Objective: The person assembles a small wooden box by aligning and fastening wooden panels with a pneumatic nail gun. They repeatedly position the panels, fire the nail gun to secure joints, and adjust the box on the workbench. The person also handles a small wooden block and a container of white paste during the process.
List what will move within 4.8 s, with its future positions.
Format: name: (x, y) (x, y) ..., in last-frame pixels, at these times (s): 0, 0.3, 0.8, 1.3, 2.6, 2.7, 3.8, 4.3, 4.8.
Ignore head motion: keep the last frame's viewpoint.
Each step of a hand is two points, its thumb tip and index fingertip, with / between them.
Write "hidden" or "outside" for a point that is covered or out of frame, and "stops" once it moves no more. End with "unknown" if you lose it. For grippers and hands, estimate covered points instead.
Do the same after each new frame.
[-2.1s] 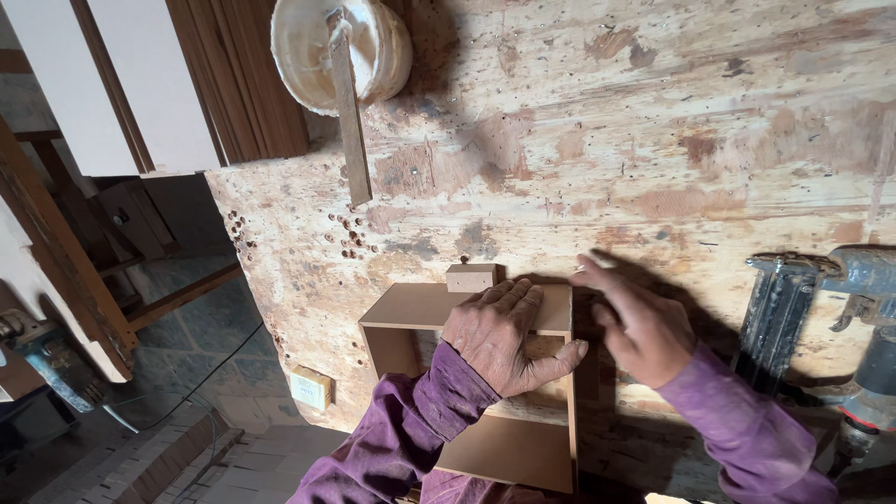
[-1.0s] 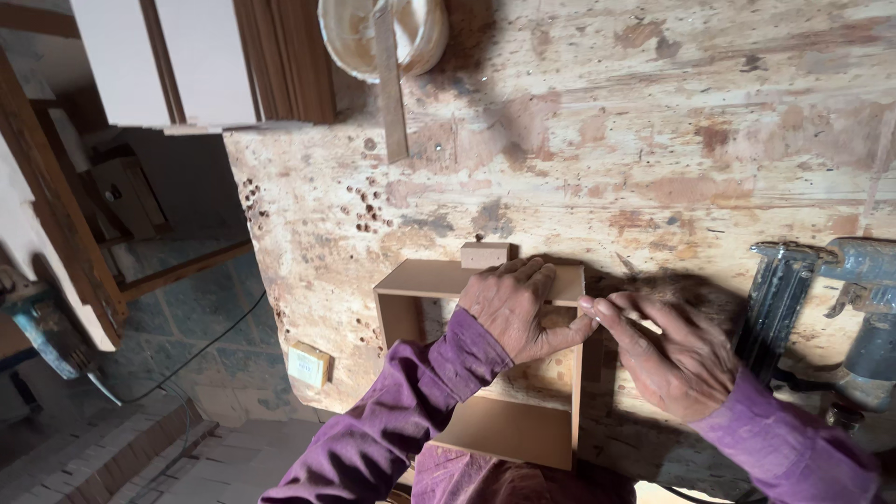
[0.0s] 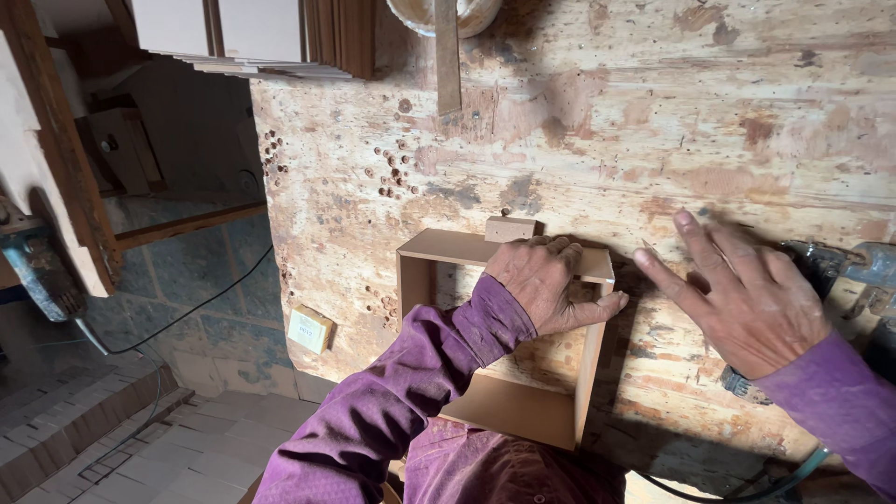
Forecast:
left hand: (618, 314)/(558, 273) (619, 307)/(560, 272) (618, 309)/(561, 270) (619, 304)/(562, 271) (622, 303)/(572, 252) (621, 303)/(569, 253) (619, 302)/(569, 251) (616, 306)/(580, 243) (561, 282)/(584, 242)
right hand: (705, 281)/(633, 256) (686, 299)/(607, 276) (693, 294)/(611, 275) (682, 303)/(607, 275) (621, 300)/(603, 267) (629, 307)/(613, 282) (605, 304)/(605, 253) (619, 305)/(608, 246) (613, 293)/(607, 246)

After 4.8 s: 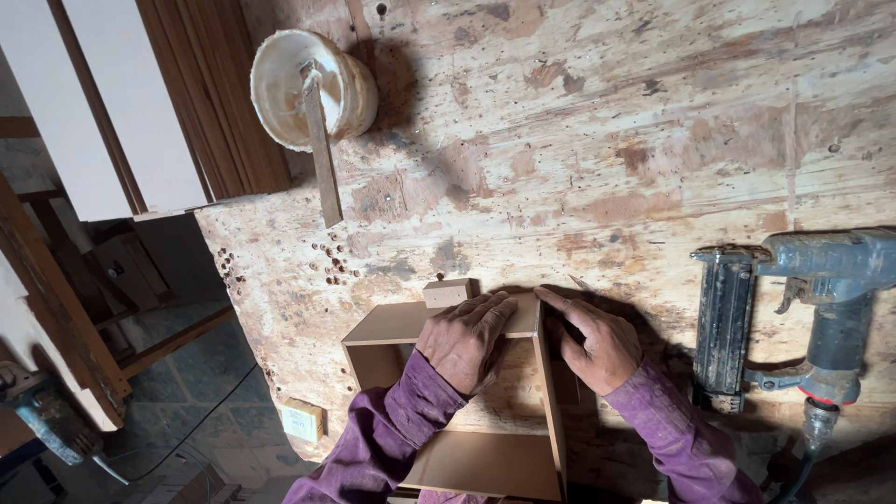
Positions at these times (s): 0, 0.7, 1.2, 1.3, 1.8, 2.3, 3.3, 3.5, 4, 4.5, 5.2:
open wooden box frame: (454, 395) (455, 395) (456, 397) (457, 397) (459, 396) (459, 396) (470, 402) (472, 407) (477, 395) (479, 389) (474, 389)
blue-grey pneumatic nail gun with red cap: (792, 308) (792, 308) (792, 308) (792, 308) (792, 308) (792, 308) (792, 308) (794, 309) (742, 318) (656, 344) (645, 339)
left hand: (497, 338)/(508, 295) (526, 366)/(504, 299) (548, 362)/(500, 295) stops
right hand: (559, 331)/(541, 287) (559, 334)/(540, 285) (559, 338)/(540, 287) (562, 338)/(542, 285) (560, 341)/(543, 287) (566, 350)/(551, 301) (717, 381)/(764, 351) (782, 349)/(826, 337) (785, 325)/(698, 306) (691, 331)/(615, 350) (684, 325)/(610, 348)

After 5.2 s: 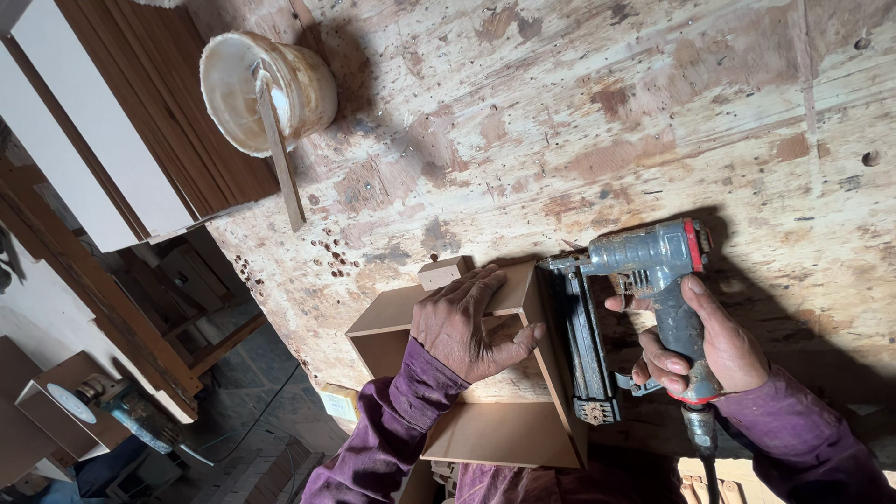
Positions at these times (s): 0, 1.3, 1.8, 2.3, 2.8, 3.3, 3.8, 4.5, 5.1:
blue-grey pneumatic nail gun with red cap: (633, 301) (644, 319) (639, 318) (652, 339) (639, 333) stops
right hand: (693, 275)/(615, 308) (710, 300)/(619, 332) (707, 296)/(620, 332) (734, 320)/(632, 346) (725, 313)/(626, 345) (727, 313)/(627, 347) (727, 310)/(629, 345) (727, 311)/(627, 347) (728, 310)/(635, 349)

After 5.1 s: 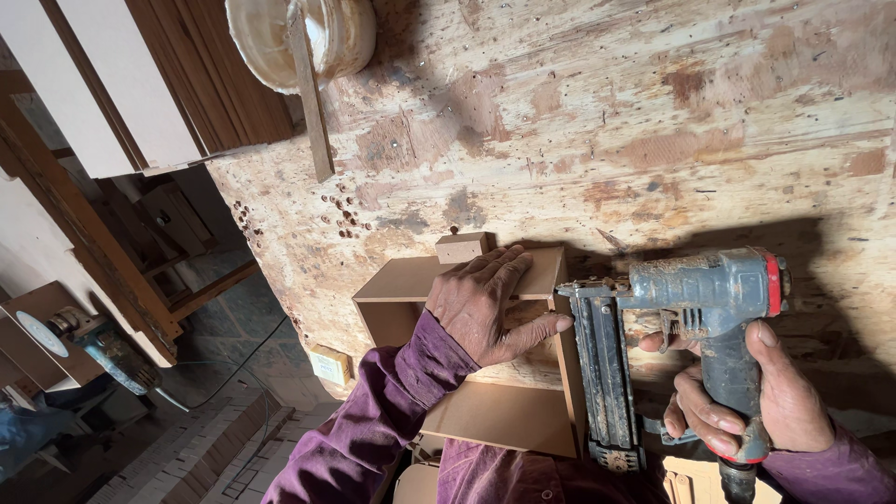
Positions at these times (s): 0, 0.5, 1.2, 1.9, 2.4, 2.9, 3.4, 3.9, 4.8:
open wooden box frame: (473, 350) (472, 351) (466, 345) (481, 335) stops
blue-grey pneumatic nail gun with red cap: (680, 335) (681, 337) (749, 238) (734, 220) (727, 223) (727, 227) (727, 205) (688, 193) (722, 201)
right hand: (764, 322)/(655, 349) (772, 325)/(659, 345) (803, 193)/(740, 255) (730, 166)/(755, 219) (720, 160)/(749, 213) (716, 161)/(747, 213) (712, 157)/(744, 210) (686, 153)/(716, 208) (723, 170)/(758, 223)

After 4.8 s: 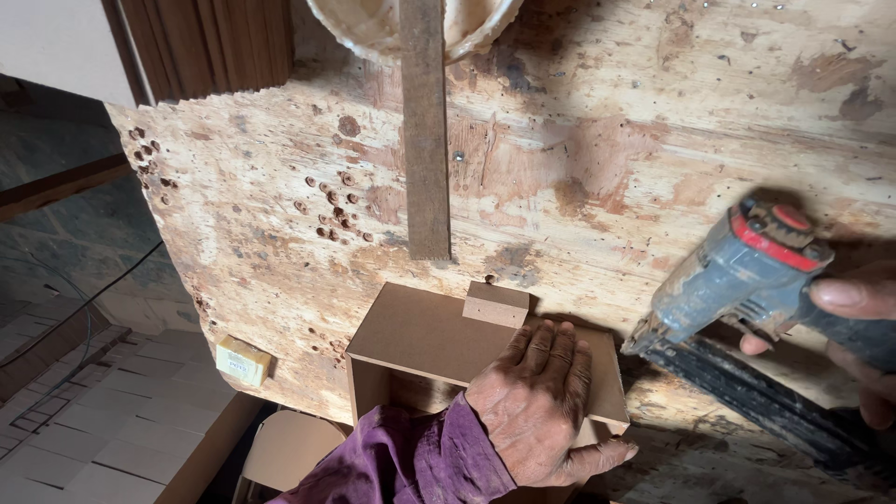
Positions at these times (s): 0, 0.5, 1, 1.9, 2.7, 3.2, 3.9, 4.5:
open wooden box frame: (480, 399) (479, 400) (478, 400) (470, 416) outside (469, 466) (479, 392) (509, 303)
blue-grey pneumatic nail gun with red cap: (749, 315) (747, 332) (747, 332) (801, 432) (777, 433) outside outside outside
left hand: (628, 456)/(570, 348) (629, 458)/(570, 348) (628, 458)/(569, 348) (626, 481)/(586, 345) (492, 503)/(483, 476) (308, 465)/(306, 428) outside/(380, 483) (356, 437)/(391, 443)
right hand: (774, 295)/(766, 340) (788, 312)/(771, 349) (781, 311)/(762, 343) (878, 457)/(788, 425) (800, 468)/(786, 445) outside outside outside/(381, 497)

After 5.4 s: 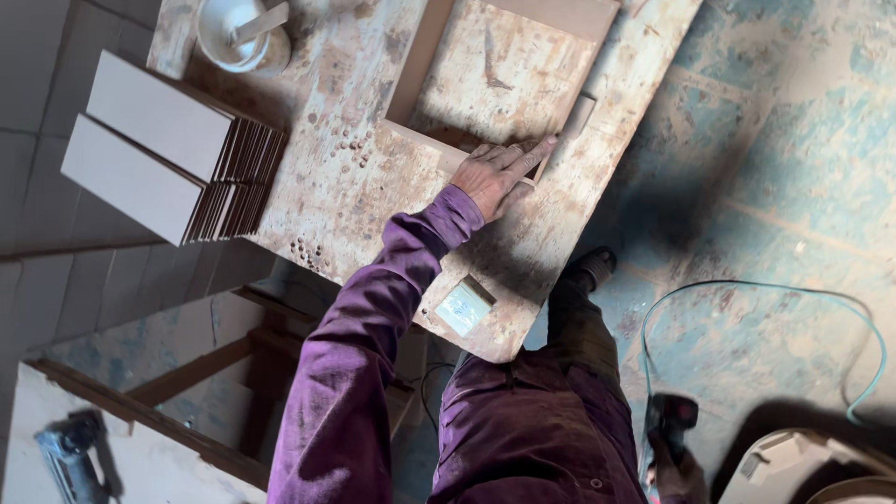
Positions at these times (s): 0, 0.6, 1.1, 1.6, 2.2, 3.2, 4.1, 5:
open wooden box frame: (497, 70) (485, 76) (517, 88) (517, 88) (517, 88) (517, 88) (467, 99) (460, 104)
blue-grey pneumatic nail gun with red cap: (669, 431) (536, 252) (505, 244) (501, 248) (501, 255) (517, 260) (490, 249) (490, 249)
small yellow carton with pale label: (465, 305) (465, 305) (461, 296) (381, 329) (172, 492) (161, 490) hidden hidden
left hand: (528, 190)/(548, 143) (518, 187)/(549, 151) (472, 325)/(445, 274) (410, 335)/(366, 314) (192, 466)/outside (480, 207)/(478, 166) (514, 193)/(528, 176) (504, 205)/(545, 169)
right hand: (652, 415)/(656, 433) (509, 293)/(528, 248) (475, 282)/(492, 241) (487, 300)/(501, 244) (489, 303)/(499, 243) (478, 291)/(493, 264) (524, 197)/(534, 191) (525, 196)/(533, 194)

